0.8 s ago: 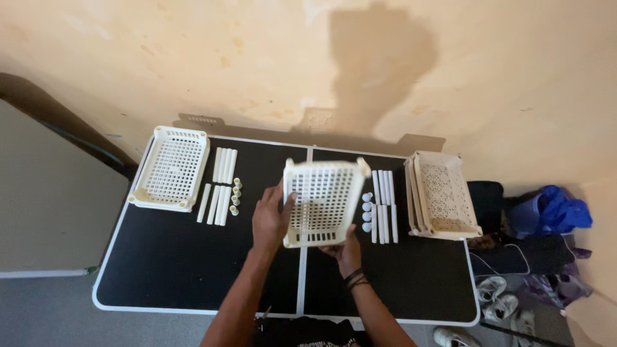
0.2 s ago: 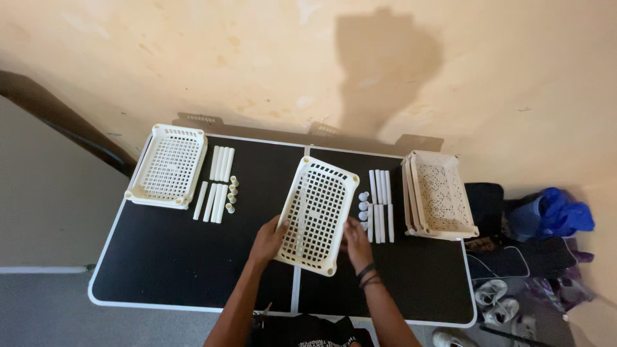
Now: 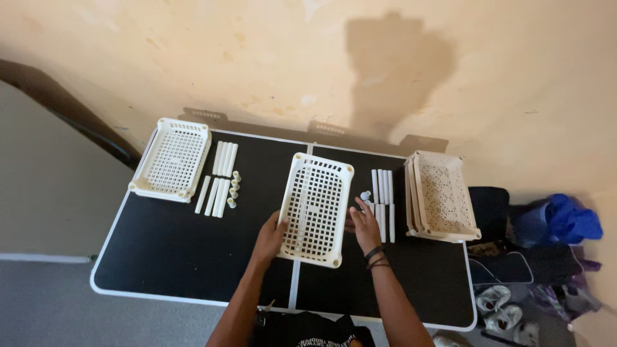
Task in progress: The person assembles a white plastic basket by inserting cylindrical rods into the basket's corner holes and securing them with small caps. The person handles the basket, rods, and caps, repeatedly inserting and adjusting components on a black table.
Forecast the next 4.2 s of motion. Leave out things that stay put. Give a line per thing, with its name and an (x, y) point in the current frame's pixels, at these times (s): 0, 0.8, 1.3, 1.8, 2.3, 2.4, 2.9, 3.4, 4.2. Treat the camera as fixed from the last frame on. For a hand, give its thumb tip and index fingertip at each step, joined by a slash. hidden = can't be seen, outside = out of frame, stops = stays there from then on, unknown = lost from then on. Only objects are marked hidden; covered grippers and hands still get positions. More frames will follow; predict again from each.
white perforated plastic basket: (316, 209) (293, 193) (222, 174) (162, 158) (152, 154) (153, 155) (163, 158) stops
left hand: (286, 219)/(289, 212) (260, 204)/(260, 196) (185, 181)/(185, 170) (119, 165)/(121, 154) (111, 160)/(114, 152) (114, 160)/(116, 152) (126, 161)/(129, 155) (126, 163)/(128, 156) (115, 164)/(104, 145)
right hand: (352, 208)/(355, 198) (320, 203)/(324, 188) (246, 183)/(256, 170) (185, 169)/(195, 157) (172, 162)/(183, 152) (174, 163)/(183, 153) (183, 167)/(193, 158) (181, 167)/(192, 160) (174, 172)/(189, 152)

